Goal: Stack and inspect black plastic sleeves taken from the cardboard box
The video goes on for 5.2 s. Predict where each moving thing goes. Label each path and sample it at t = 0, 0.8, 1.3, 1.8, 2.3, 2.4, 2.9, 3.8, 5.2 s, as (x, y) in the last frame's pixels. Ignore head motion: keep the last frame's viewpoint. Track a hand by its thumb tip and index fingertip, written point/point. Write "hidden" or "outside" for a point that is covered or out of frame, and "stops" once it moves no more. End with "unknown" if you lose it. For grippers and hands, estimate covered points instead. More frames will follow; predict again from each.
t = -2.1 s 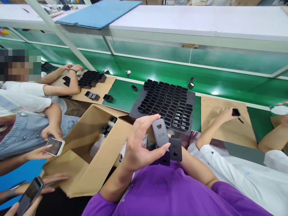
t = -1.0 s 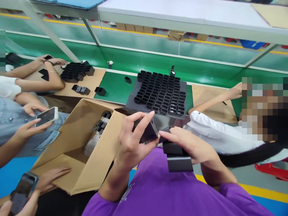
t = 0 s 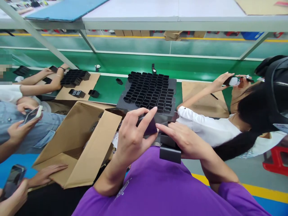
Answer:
single black plastic sleeve: (149, 125) (127, 127) (116, 122) (105, 121) (116, 139) (119, 141) (119, 143) (118, 145) (93, 154)
stack of three black plastic sleeves: (170, 147) (158, 143) (147, 136) (144, 129) (141, 128) (136, 132) (133, 139) (139, 136) (105, 164)
left hand: (153, 126)/(157, 109) (136, 140)/(122, 114) (99, 121)/(113, 112) (95, 122)/(109, 117) (133, 147)/(117, 118) (138, 148)/(119, 115) (134, 150)/(124, 128) (133, 149)/(129, 124) (71, 152)/(91, 145)
right hand: (164, 147)/(155, 124) (154, 138)/(154, 132) (142, 129)/(139, 118) (145, 117)/(136, 110) (141, 117)/(133, 110) (139, 119)/(130, 113) (130, 138)/(124, 125) (132, 137)/(130, 119) (107, 166)/(98, 151)

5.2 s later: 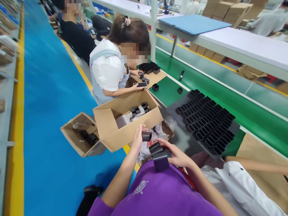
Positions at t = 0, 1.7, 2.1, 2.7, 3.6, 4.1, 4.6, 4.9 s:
single black plastic sleeve: (147, 136) (164, 125) (132, 120) (106, 109) (107, 110) (113, 110) (116, 111) (115, 111)
stack of three black plastic sleeves: (159, 156) hidden hidden (109, 141) (105, 140) (110, 141) (108, 137) (106, 135)
left hand: (141, 124)/(146, 126) (166, 133)/(164, 119) (132, 124)/(129, 113) (103, 109)/(110, 102) (101, 120)/(111, 104) (105, 118)/(118, 104) (111, 121)/(113, 104) (111, 121)/(111, 107)

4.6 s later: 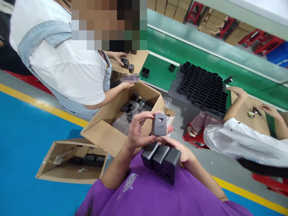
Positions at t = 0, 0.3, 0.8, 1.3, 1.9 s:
single black plastic sleeve: (160, 125) (159, 126) (158, 126) (139, 123) (133, 124)
stack of three black plastic sleeves: (161, 160) (159, 160) (159, 159) (154, 143) (153, 142)
left hand: (161, 141)/(152, 117) (158, 140)/(152, 124) (157, 140)/(153, 124) (141, 126)/(138, 120) (138, 123)/(134, 119)
right hand: (171, 164)/(148, 138) (168, 161)/(150, 136) (167, 162)/(147, 136) (155, 145)/(151, 132) (156, 144)/(152, 136)

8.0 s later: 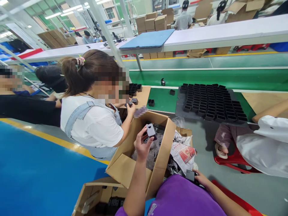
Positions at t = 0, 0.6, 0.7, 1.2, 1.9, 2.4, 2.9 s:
single black plastic sleeve: (151, 132) (154, 142) (154, 142) (148, 135) (149, 130) (147, 129) (134, 111)
left hand: (152, 137)/(145, 130) (151, 138)/(151, 138) (151, 138)/(151, 138) (152, 135)/(148, 132) (153, 131)/(147, 129) (150, 129)/(145, 125) (135, 107)/(131, 107)

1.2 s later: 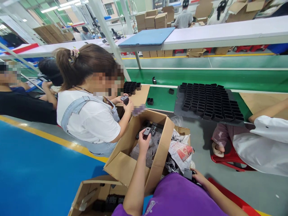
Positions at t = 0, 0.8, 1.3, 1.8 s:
single black plastic sleeve: (147, 133) (147, 127) (146, 126) (133, 108)
left hand: (150, 132)/(146, 129) (151, 128)/(146, 126) (148, 126)/(144, 122) (134, 105)/(130, 104)

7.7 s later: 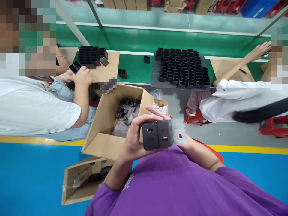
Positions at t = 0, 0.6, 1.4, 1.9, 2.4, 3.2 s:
stack of three black plastic sleeves: (165, 133) (164, 132) (164, 134) (159, 123) (146, 124) (154, 132)
left hand: (170, 154)/(154, 118) (169, 151)/(151, 119) (168, 155)/(151, 116) (154, 153)/(136, 108) (124, 123)/(146, 112) (129, 124)/(155, 121)
right hand: (158, 117)/(144, 110) (156, 121)/(144, 111) (155, 125)/(143, 112) (158, 125)/(157, 95) (150, 131)/(146, 105) (157, 156)/(162, 96)

